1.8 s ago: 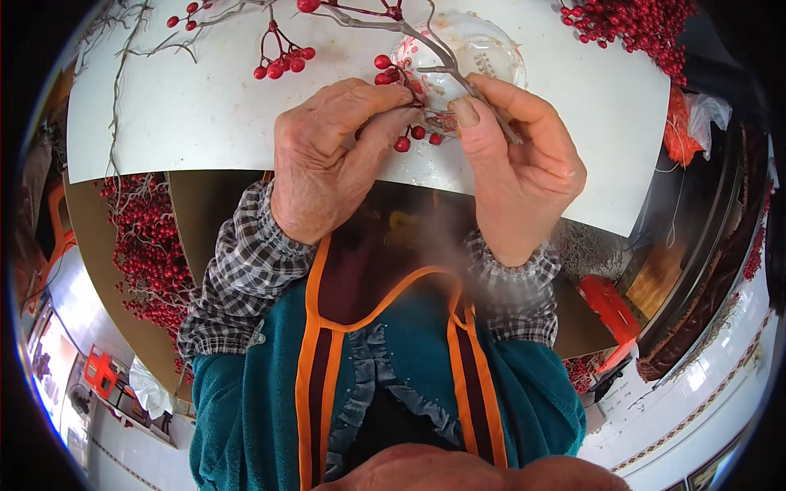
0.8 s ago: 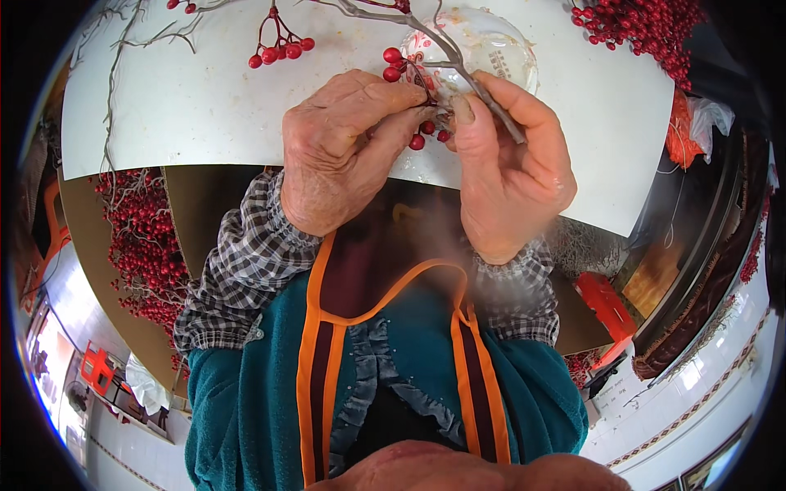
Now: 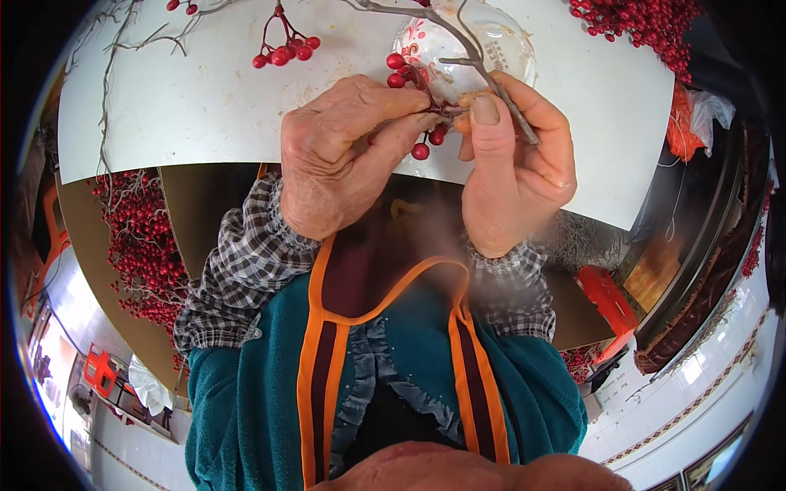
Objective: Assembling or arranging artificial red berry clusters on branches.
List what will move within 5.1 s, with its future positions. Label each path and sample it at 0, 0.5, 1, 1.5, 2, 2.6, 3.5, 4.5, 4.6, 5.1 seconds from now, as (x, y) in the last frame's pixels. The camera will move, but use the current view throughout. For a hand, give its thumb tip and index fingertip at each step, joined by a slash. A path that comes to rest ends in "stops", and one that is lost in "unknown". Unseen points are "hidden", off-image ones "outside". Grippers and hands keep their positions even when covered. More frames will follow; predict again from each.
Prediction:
gray branch with red berries: (427, 15) (415, 19) (414, 18) (398, 28) (369, 18) (703, 135) (591, 96) stops
small red berry cluster: (429, 107) (428, 108) (425, 108) (422, 113) (420, 94) (643, 175) (618, 164) stops
left hand: (416, 125)/(425, 102) (417, 126)/(425, 103) (413, 127)/(422, 103) (412, 132)/(421, 108) (408, 130)/(420, 111) (196, 146)/(206, 121) (293, 167)/(283, 156) (306, 136)/(302, 133) (292, 129)/(289, 127) (249, 103)/(241, 106)
right hand: (481, 103)/(497, 76) (459, 113)/(481, 79) (453, 113)/(484, 85) (433, 111)/(468, 96) (453, 131)/(470, 104) (672, 230)/(671, 211) (641, 213)/(648, 204) (507, 159)/(507, 153) (508, 151)/(507, 143) (479, 125)/(482, 119)

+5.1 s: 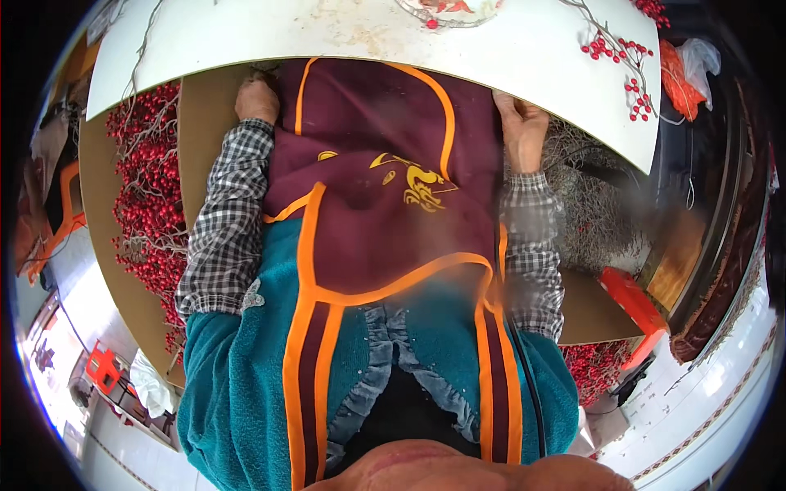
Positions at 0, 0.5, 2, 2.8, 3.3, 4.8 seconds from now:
left hand: (263, 82)/(255, 85) (251, 53)/(251, 46) (262, 76)/(262, 73) (284, 106)/(285, 104) (183, 41)/(181, 36) (114, 37)/(112, 35)
right hand: (497, 88)/(500, 85) (524, 77)/(535, 77) (494, 76)/(501, 82) (547, 146)/(551, 152) (579, 173)/(581, 189) (215, 95)/(242, 78)

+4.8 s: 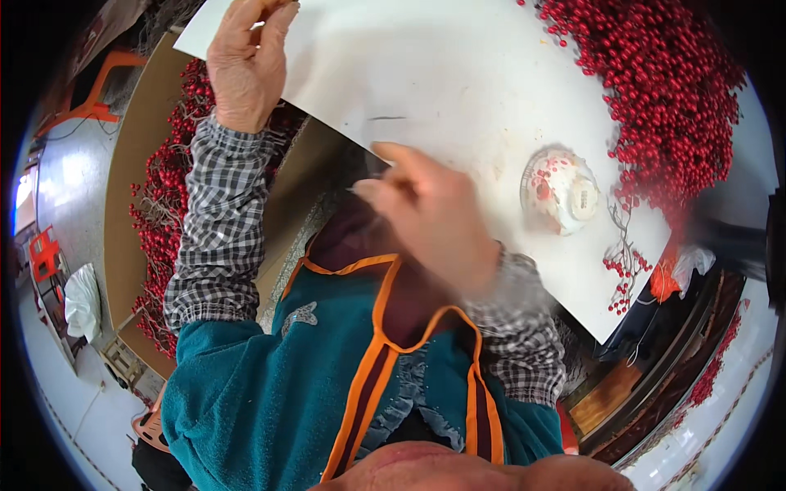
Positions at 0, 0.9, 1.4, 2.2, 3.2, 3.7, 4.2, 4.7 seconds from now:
gray branch with red berries: (624, 242) (624, 242) (619, 237) (606, 268) (639, 270) stops
small red berry cluster: (620, 297) (620, 297) (639, 261) (613, 308) (607, 311) stops
bare gray branch: (282, 10) (549, 208) (478, 123) (462, 109) (574, 209) (644, 252) (649, 254) (668, 252)
bunch of red berry clusters: hidden hidden hidden hidden hidden hidden (614, 117) (519, 58)
left hand: (288, 7)/(285, 0) (516, 187)/(550, 182) (429, 112)/(449, 101) (412, 108)/(426, 95) (567, 205)/(601, 203) (661, 165)/(672, 163) (583, 107)/(606, 123) (482, 31)/(496, 31)
right hand: (370, 187)/(388, 177) (575, 252)/(605, 235) (630, 290)/(654, 277) (615, 327)/(612, 326) (585, 242)/(609, 224) (617, 287)/(613, 276) (606, 282)/(608, 269) (632, 268)/(630, 257)

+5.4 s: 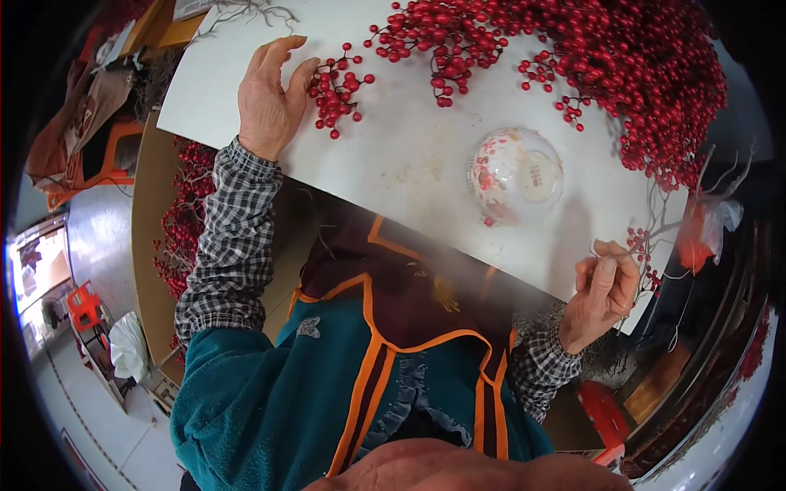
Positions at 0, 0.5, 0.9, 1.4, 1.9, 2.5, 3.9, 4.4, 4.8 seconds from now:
bare gray branch: (682, 221) (537, 171) (457, 172) (523, 196) (500, 182) (505, 184) (529, 189) (525, 191) (478, 199)
small red berry cluster: hidden hidden hidden (329, 90) (325, 66) (353, 89) (427, 161) (437, 174) (435, 185)
bunch of red berry clusters: (336, 90) (362, 73) (362, 73) (362, 73) (333, 60) (381, 55) (365, 83) stops
left hand: (313, 58)/(303, 36) (352, 88)/(366, 67) (426, 101)/(441, 106) (480, 183)/(494, 184) (312, 78)/(314, 63) (343, 69)/(355, 65) (427, 169)/(435, 156) (435, 184)/(444, 170) (438, 194)/(442, 181)
right hand: (611, 260)/(612, 246) (530, 255)/(532, 236) (490, 270)/(498, 250) (482, 232)/(495, 205) (466, 235)/(470, 220) (462, 218)/(467, 202) (546, 210)/(549, 195) (511, 223)/(518, 200) (464, 212)/(469, 198)

